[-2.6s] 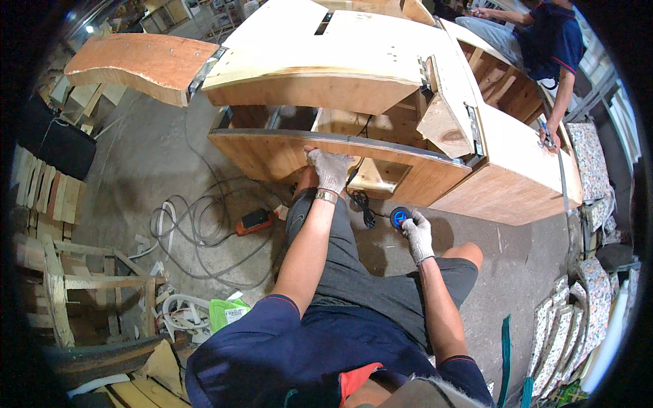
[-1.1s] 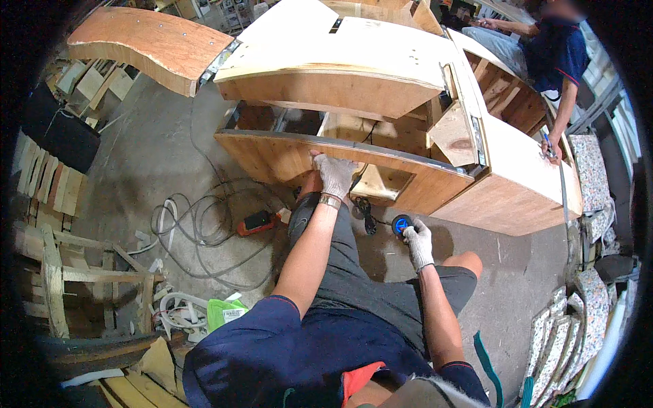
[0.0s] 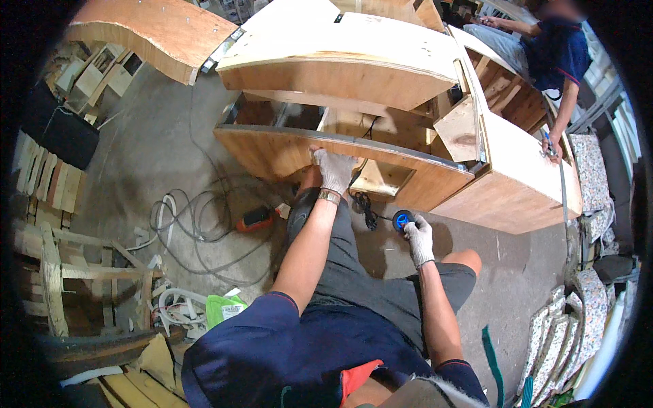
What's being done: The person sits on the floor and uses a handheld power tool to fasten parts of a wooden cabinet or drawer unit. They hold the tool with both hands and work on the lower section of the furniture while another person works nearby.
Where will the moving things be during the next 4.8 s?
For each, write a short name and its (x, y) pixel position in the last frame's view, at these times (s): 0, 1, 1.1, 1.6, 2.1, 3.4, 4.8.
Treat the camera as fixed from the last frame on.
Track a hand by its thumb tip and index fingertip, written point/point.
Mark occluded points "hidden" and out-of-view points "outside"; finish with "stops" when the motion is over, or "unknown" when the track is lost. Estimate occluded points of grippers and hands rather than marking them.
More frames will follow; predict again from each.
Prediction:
left hand: (311, 144)/(337, 132) (317, 143)/(341, 133) (313, 142)/(335, 133) (312, 142)/(336, 132) (313, 141)/(336, 131) (310, 143)/(334, 131) (330, 144)/(341, 134)

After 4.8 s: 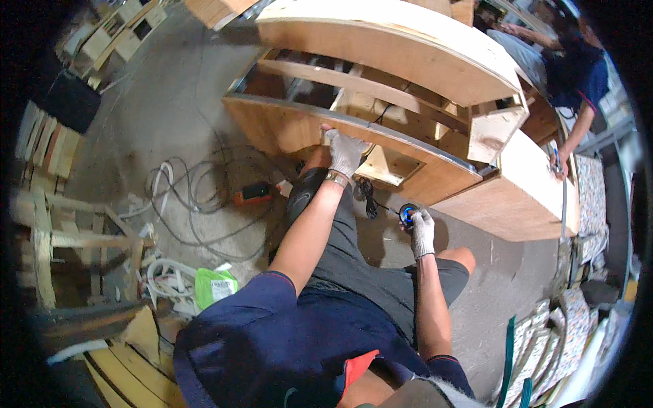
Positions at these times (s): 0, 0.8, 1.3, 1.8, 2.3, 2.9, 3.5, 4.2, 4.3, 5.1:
left hand: (340, 125)/(351, 116) (325, 126)/(354, 118) (327, 125)/(358, 118) (337, 124)/(365, 119) (336, 122)/(367, 116) (339, 122)/(362, 115) (336, 120)/(368, 115) (341, 122)/(367, 119) (340, 122)/(366, 119) (339, 120)/(362, 115)

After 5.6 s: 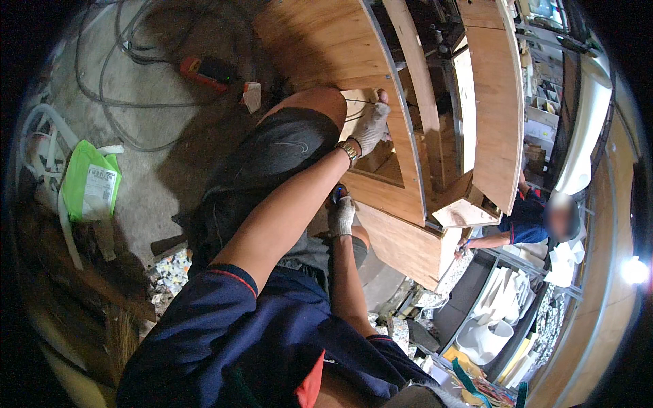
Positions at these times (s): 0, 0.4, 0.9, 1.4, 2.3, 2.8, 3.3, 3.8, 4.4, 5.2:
left hand: (385, 95)/(391, 108) (387, 99)/(392, 107) (384, 97)/(393, 112) (385, 97)/(391, 110) (435, 82)/(435, 54) (435, 82)/(434, 56) (435, 81)/(428, 60) (436, 81)/(426, 60) (423, 80)/(424, 57) (409, 65)/(398, 57)

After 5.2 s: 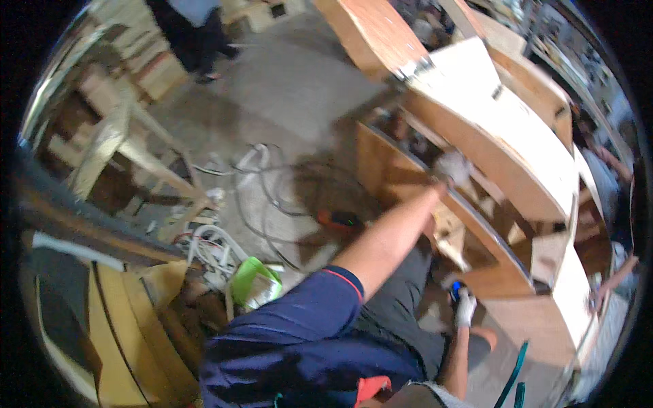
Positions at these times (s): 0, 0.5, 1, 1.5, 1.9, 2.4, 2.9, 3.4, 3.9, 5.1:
left hand: (456, 157)/(449, 157) (469, 159)/(462, 153) (472, 156)/(467, 140) (472, 152)/(474, 145) (475, 157)/(473, 138) (473, 155)/(472, 143) (474, 156)/(472, 144) (475, 157)/(470, 134) (472, 151)/(472, 138) (478, 154)/(468, 146)
right hand: (459, 282)/(455, 281) (454, 294)/(457, 289) (452, 286)/(448, 279) (454, 291)/(450, 282) (454, 290)/(451, 280) (456, 295)/(454, 283) (447, 299)/(448, 292) (449, 300)/(450, 293) (461, 294)/(459, 288) (454, 297)/(452, 291)

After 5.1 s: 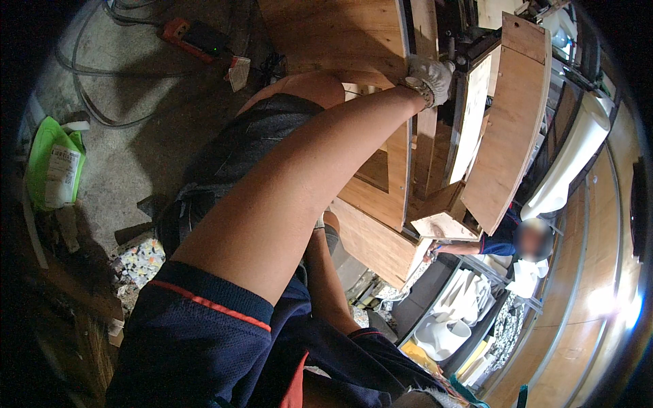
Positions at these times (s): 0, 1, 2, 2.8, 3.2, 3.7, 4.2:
round black and blue wired controller: hidden hidden (299, 171) (297, 157) (295, 154) (296, 151) (304, 160)
left hand: (444, 86)/(439, 67) (444, 92)/(434, 74) (409, 68)/(399, 58) (390, 12)/outside (381, 15)/outside (391, 13)/outside (376, 77)/(353, 37)
right hand: (304, 183)/(302, 173) (310, 186)/(308, 172) (303, 165)/(301, 160) (304, 154)/(301, 151) (303, 154)/(300, 150) (303, 155)/(300, 150) (308, 166)/(307, 156)

